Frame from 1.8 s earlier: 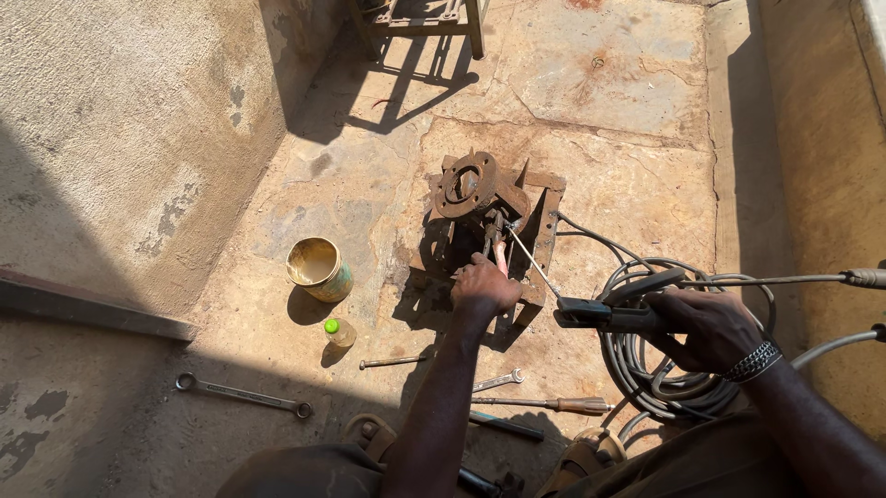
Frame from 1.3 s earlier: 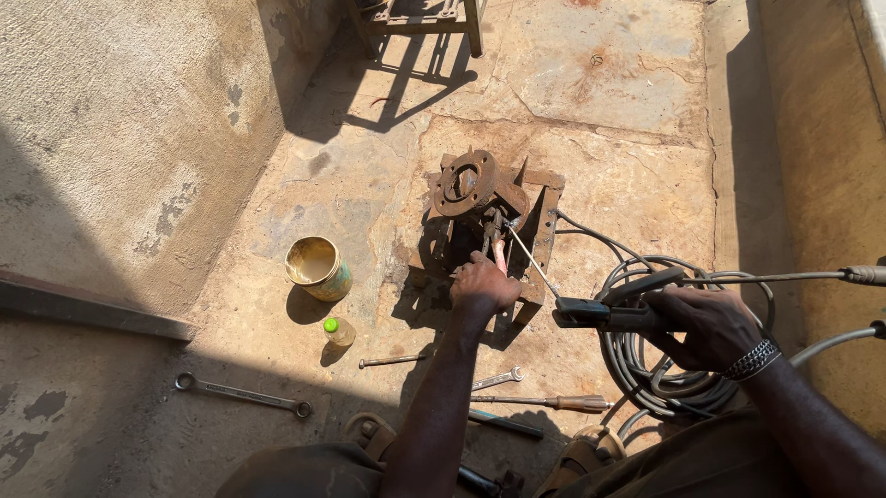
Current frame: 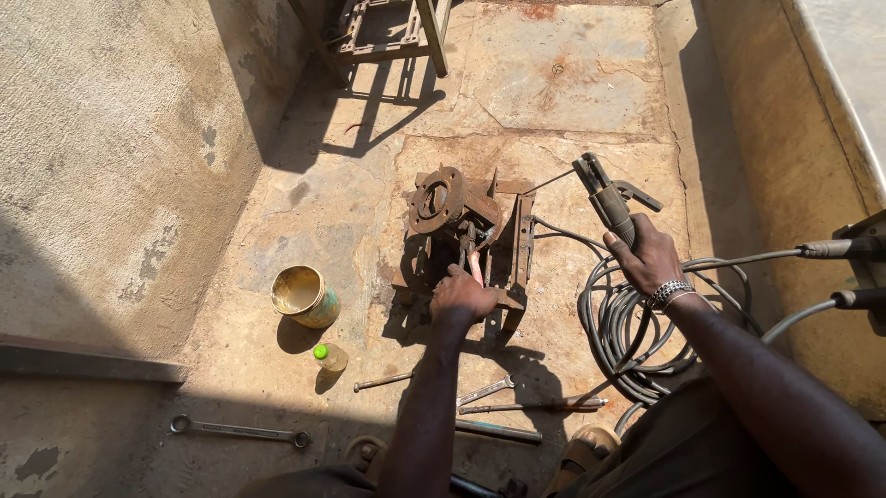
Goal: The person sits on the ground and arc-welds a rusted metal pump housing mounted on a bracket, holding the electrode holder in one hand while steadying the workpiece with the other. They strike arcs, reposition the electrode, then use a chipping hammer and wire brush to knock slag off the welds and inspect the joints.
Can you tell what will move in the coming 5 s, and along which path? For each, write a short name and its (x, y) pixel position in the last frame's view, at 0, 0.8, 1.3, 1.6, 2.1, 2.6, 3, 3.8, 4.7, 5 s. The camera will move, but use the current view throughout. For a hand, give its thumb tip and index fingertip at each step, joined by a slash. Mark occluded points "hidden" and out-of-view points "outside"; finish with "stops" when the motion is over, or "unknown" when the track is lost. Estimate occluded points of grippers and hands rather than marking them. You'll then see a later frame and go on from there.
welding electrode holder with rod: (611, 208) (607, 219) (604, 214) (602, 216) (586, 228) (632, 206) stops
right hand: (602, 236)/(624, 231) (604, 246)/(621, 238) (600, 244)/(619, 231) (599, 245)/(619, 239) (595, 255)/(613, 245) (626, 234)/(635, 242) (621, 233)/(635, 239) stops

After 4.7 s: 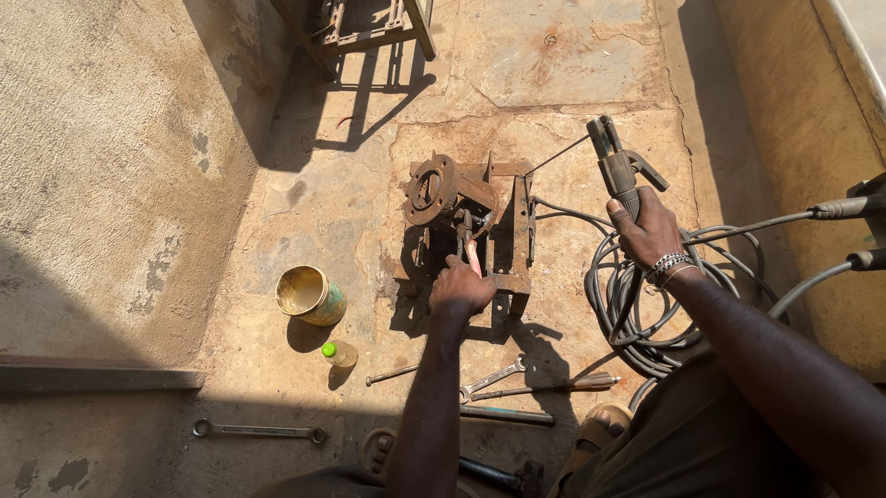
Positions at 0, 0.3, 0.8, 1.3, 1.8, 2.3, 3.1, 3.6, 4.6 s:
welding electrode holder with rod: (617, 173) (618, 173) (617, 175) (613, 178) (614, 180) (611, 178) (560, 212) (600, 182) (594, 185)
right hand: (610, 201)/(626, 205) (610, 205)/(630, 207) (611, 206)/(630, 206) (606, 210)/(627, 206) (607, 210)/(629, 207) (604, 210)/(626, 203) (571, 242)/(590, 218) (596, 214)/(620, 205) (594, 218)/(615, 211)

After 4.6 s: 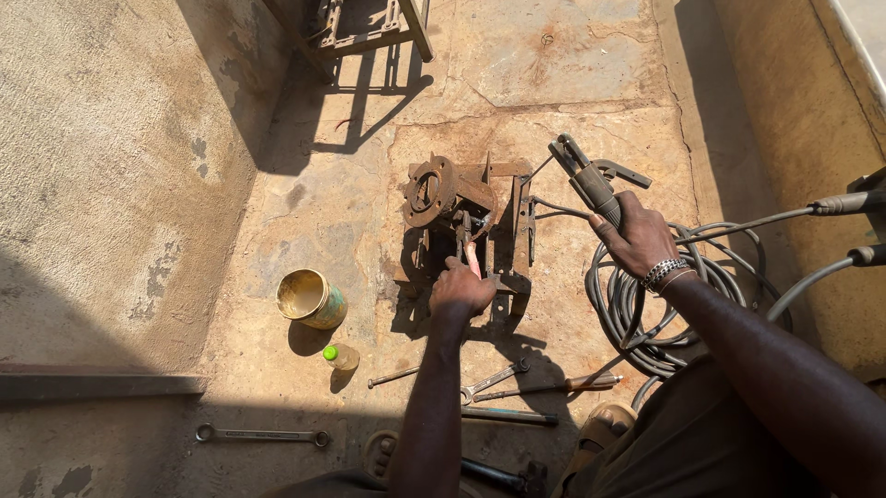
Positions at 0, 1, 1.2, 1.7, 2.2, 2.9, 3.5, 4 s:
welding electrode holder with rod: (591, 185) (588, 192) (589, 193) (590, 196) (594, 201) (593, 204) (591, 208) (590, 212)
right hand: (592, 219)/(614, 210) (589, 227)/(614, 219) (591, 227)/(616, 217) (593, 230)/(618, 224) (598, 238)/(621, 232) (597, 241)/(617, 234) (597, 244)/(617, 233) (595, 248)/(615, 234)

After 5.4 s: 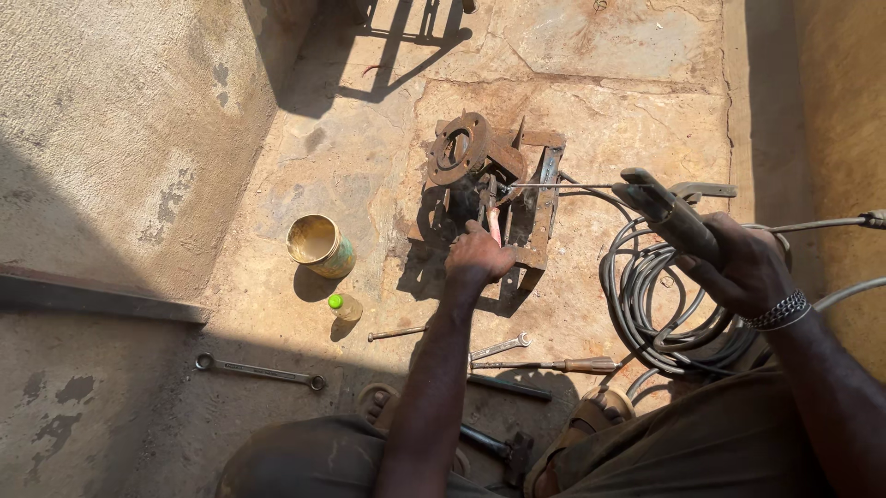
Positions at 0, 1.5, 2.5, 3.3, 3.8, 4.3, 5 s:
welding electrode holder with rod: (674, 221) (626, 263) (624, 263) (666, 211) (737, 188) (693, 192) (700, 182)
red-handled pliers: (489, 214) (503, 213) (503, 212) (507, 209) (509, 208) (506, 210) (515, 209)
left hand: (513, 252)/(469, 231) (529, 248)/(482, 228) (525, 250)/(481, 226) (528, 249)/(488, 228) (533, 251)/(491, 227) (525, 248)/(488, 232) (540, 250)/(498, 230)
right hand: (678, 261)/(689, 231) (651, 280)/(667, 261) (649, 279)/(670, 260) (664, 248)/(678, 229) (724, 231)/(727, 222) (692, 229)/(699, 229) (698, 218)/(700, 224)

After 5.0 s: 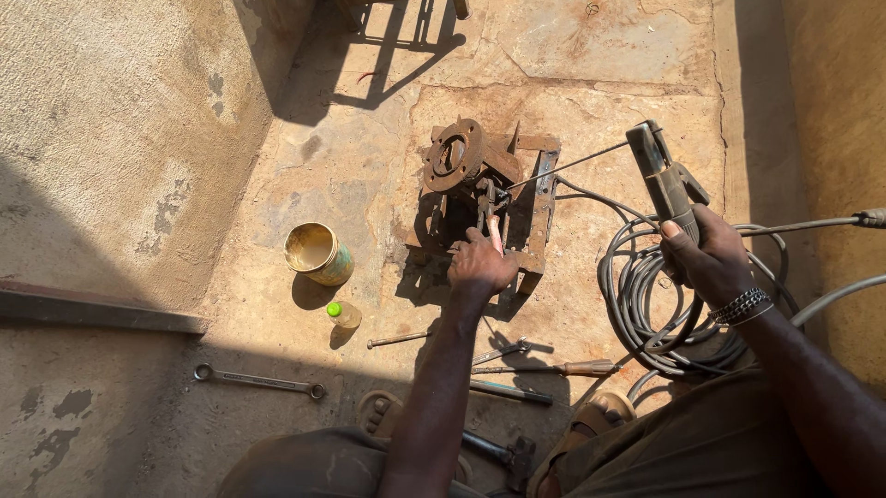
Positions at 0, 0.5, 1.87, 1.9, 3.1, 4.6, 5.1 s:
welding electrode holder with rod: (666, 188) (662, 183) (662, 183) (662, 183) (657, 182) (641, 247) (607, 274)
left hand: (513, 259)/(472, 240) (506, 262)/(470, 238) (511, 257)/(469, 235) (509, 258)/(469, 235) (506, 262)/(470, 240) (503, 258)/(486, 243) (504, 261)/(488, 251)
right hand: (665, 225)/(668, 231) (663, 217)/(661, 227) (663, 216)/(662, 226) (664, 216)/(662, 226) (658, 216)/(658, 228) (652, 278)/(659, 238) (640, 287)/(634, 254)

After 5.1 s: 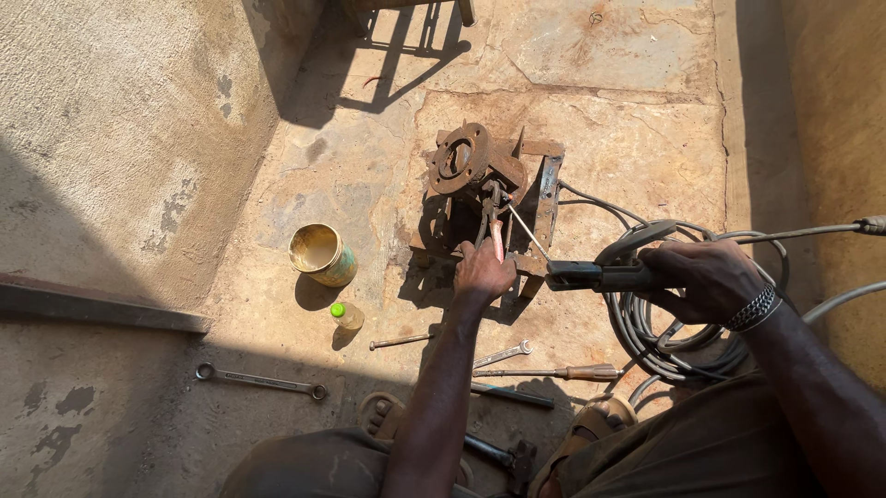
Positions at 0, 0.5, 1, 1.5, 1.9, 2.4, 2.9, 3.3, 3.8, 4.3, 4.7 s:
welding electrode holder with rod: (613, 278) (608, 277) (599, 282) stops
left hand: (509, 264)/(494, 254) (513, 262)/(494, 249) (509, 264)/(491, 247) (511, 263)/(492, 244) (509, 263)/(496, 231) (510, 264)/(495, 230) (512, 261)/(493, 242) (514, 261)/(495, 234) (511, 261)/(494, 228) (512, 261)/(495, 230) (513, 262)/(493, 238)

